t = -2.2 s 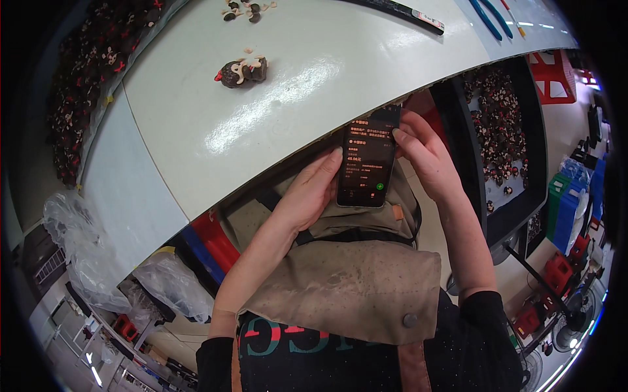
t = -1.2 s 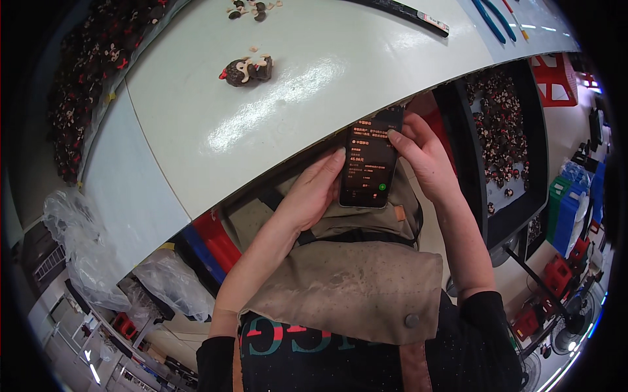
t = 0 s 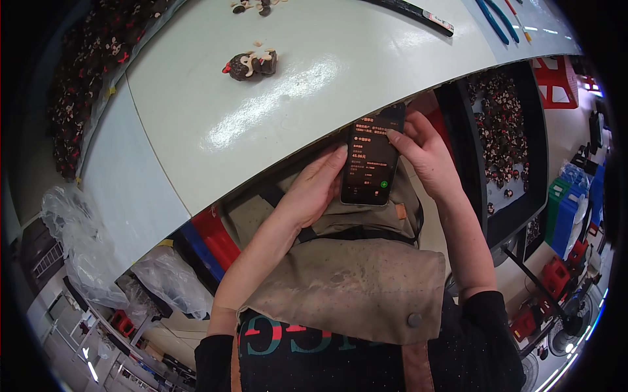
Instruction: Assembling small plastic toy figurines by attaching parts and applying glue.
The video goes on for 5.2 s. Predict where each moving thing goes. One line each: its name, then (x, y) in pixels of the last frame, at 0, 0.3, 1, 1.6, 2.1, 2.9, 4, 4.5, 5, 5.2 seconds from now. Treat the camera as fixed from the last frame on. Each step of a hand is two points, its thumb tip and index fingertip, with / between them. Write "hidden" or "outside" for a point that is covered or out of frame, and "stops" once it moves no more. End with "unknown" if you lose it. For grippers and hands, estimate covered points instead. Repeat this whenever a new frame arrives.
black smartphone: (373, 154) (374, 154) (376, 154) (372, 153) (372, 152) (374, 151) (412, 138) hidden hidden hidden
right hand: (392, 133)/(389, 119) (396, 129)/(390, 120) (408, 133)/(395, 122) (385, 201)/(385, 157) (381, 199)/(386, 152) (402, 171)/(404, 133) (430, 156)/(424, 131) (493, 96)/(493, 94) (506, 96)/(512, 85) (515, 57)/(518, 53)

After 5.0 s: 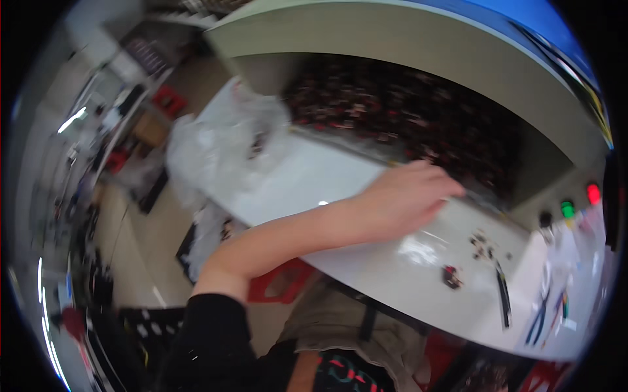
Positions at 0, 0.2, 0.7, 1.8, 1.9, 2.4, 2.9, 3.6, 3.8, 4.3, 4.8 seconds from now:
brown toy figurine with red bow: (451, 277) (451, 277) (436, 270) (451, 278) (450, 278) (448, 281) stops
left hand: (441, 213)/(456, 197) (452, 270)/(463, 255) (424, 283)/(438, 264) (444, 274)/(459, 256) (443, 274)/(457, 256) (440, 278)/(456, 259) (440, 280)/(459, 260) (435, 281)/(458, 262) (436, 281)/(458, 262) (435, 279)/(458, 264) (440, 276)/(458, 267)
right hand: (501, 377)/(512, 373) (524, 356)/(529, 355) (447, 297)/(465, 277) (443, 296)/(463, 291) (442, 297)/(462, 290) (440, 297)/(462, 288) stops

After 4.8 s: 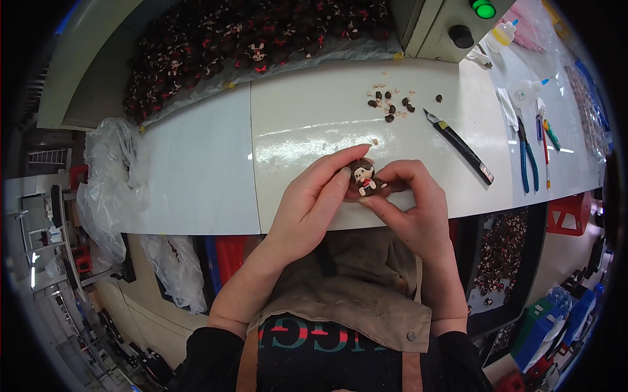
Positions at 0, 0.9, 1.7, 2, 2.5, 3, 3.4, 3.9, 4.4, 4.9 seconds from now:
brown toy figurine with red bow: (364, 177) (371, 178) (369, 181) (372, 183) (370, 183) (370, 182) (370, 182) (371, 186) (368, 188) (364, 191)
left hand: (340, 173)/(362, 149) (356, 177)/(365, 156) (358, 180)/(364, 155) (360, 182)/(370, 156) (352, 183)/(368, 157) (360, 194)/(371, 159) (372, 210)/(369, 158) (372, 213)/(370, 161) (369, 216)/(369, 166) (366, 212)/(365, 173)
right hand: (370, 199)/(382, 176) (376, 205)/(392, 173) (378, 204)/(391, 182) (382, 203)/(393, 187) (381, 202)/(393, 191) (382, 202)/(389, 193) (383, 204)/(389, 196) (386, 203)/(391, 193) (383, 202)/(385, 193) (383, 205)/(384, 198)

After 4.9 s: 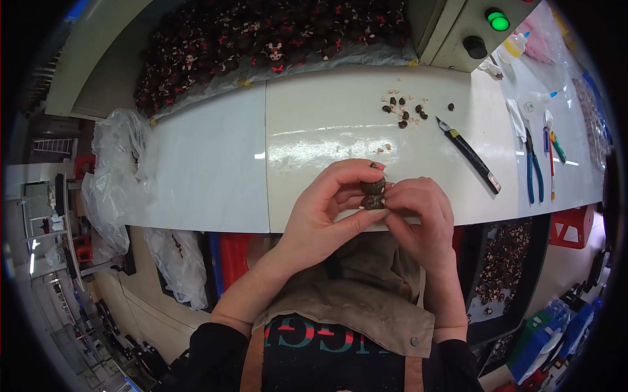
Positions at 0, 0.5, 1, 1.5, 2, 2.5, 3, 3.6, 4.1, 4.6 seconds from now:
brown toy figurine with red bow: (373, 193) (371, 193) (367, 193) (368, 190) (345, 193) (343, 187) (348, 190) (346, 188) (347, 180) (347, 181)
left hand: (374, 214)/(376, 175) (375, 215)/(373, 173) (379, 213)/(373, 170) (382, 209)/(373, 176) (360, 210)/(359, 164) (353, 204)/(357, 163) (356, 203)/(357, 166) (352, 200)/(356, 171) (342, 197)/(355, 158) (336, 190)/(354, 153)
right hand: (391, 207)/(393, 200) (389, 208)/(391, 199) (384, 212)/(387, 199) (378, 211)/(388, 194) (474, 176)/(477, 165) (524, 145)/(529, 135) (387, 197)/(383, 184) (374, 196)/(374, 186) (364, 197)/(365, 177) (360, 195)/(369, 176)

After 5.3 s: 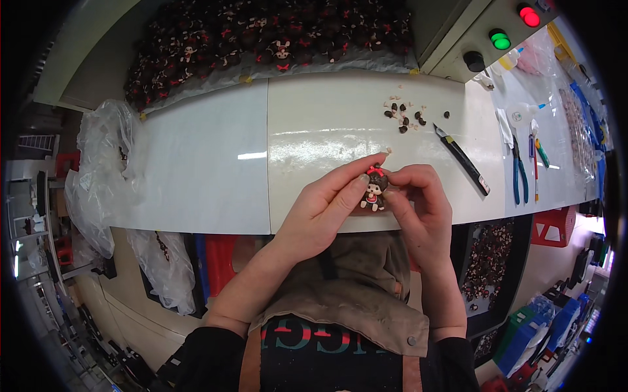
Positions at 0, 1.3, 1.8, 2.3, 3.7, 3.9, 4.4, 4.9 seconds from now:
brown toy figurine with red bow: (374, 189) (374, 192) (374, 192) (373, 192) (386, 198) (387, 206) stops
left hand: (359, 180)/(378, 157) (355, 180)/(376, 163) (357, 182)/(375, 163) (355, 185)/(372, 165) (376, 179)/(382, 183) (381, 184)/(385, 192) (384, 185)/(389, 194) (379, 212)/(398, 186)
right hand: (388, 200)/(392, 180) (379, 214)/(389, 199) (379, 211)/(390, 196) (382, 209)/(390, 194) (384, 215)/(396, 181) (378, 221)/(395, 191) (369, 222)/(399, 203) (375, 216)/(402, 203)

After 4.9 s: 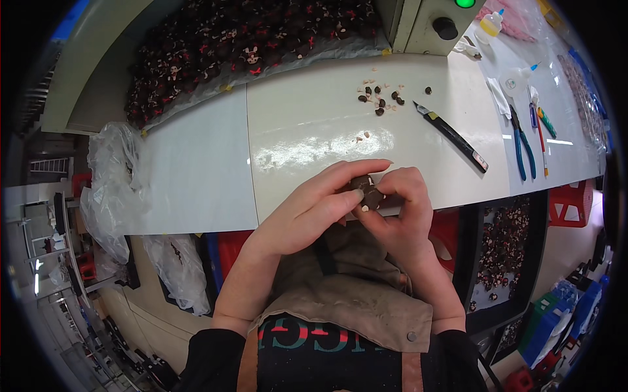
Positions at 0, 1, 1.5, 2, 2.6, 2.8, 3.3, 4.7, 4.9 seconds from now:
brown toy figurine with red bow: (367, 192) (363, 197) (366, 192) (360, 169) (356, 176) (353, 181) (358, 194) (356, 188) (357, 187)
clear glue bottle with blue nozzle: (514, 80) (514, 80) (514, 80) (514, 80) (528, 84) (523, 138) (453, 214) (439, 201) (439, 200)
left hand: (353, 196)/(378, 169) (350, 207)/(377, 173) (351, 202)/(382, 172) (357, 182)/(361, 138) (361, 198)/(367, 141) (359, 205)/(369, 153) (359, 219)/(374, 176) (361, 212)/(372, 172) (361, 211)/(372, 171)
right hand: (358, 202)/(380, 186) (358, 203)/(376, 191) (357, 202)/(379, 189) (450, 180)/(483, 161) (514, 83)/(516, 77) (505, 143)/(515, 119) (431, 245)/(453, 200) (430, 223)/(452, 191) (429, 222)/(451, 190)

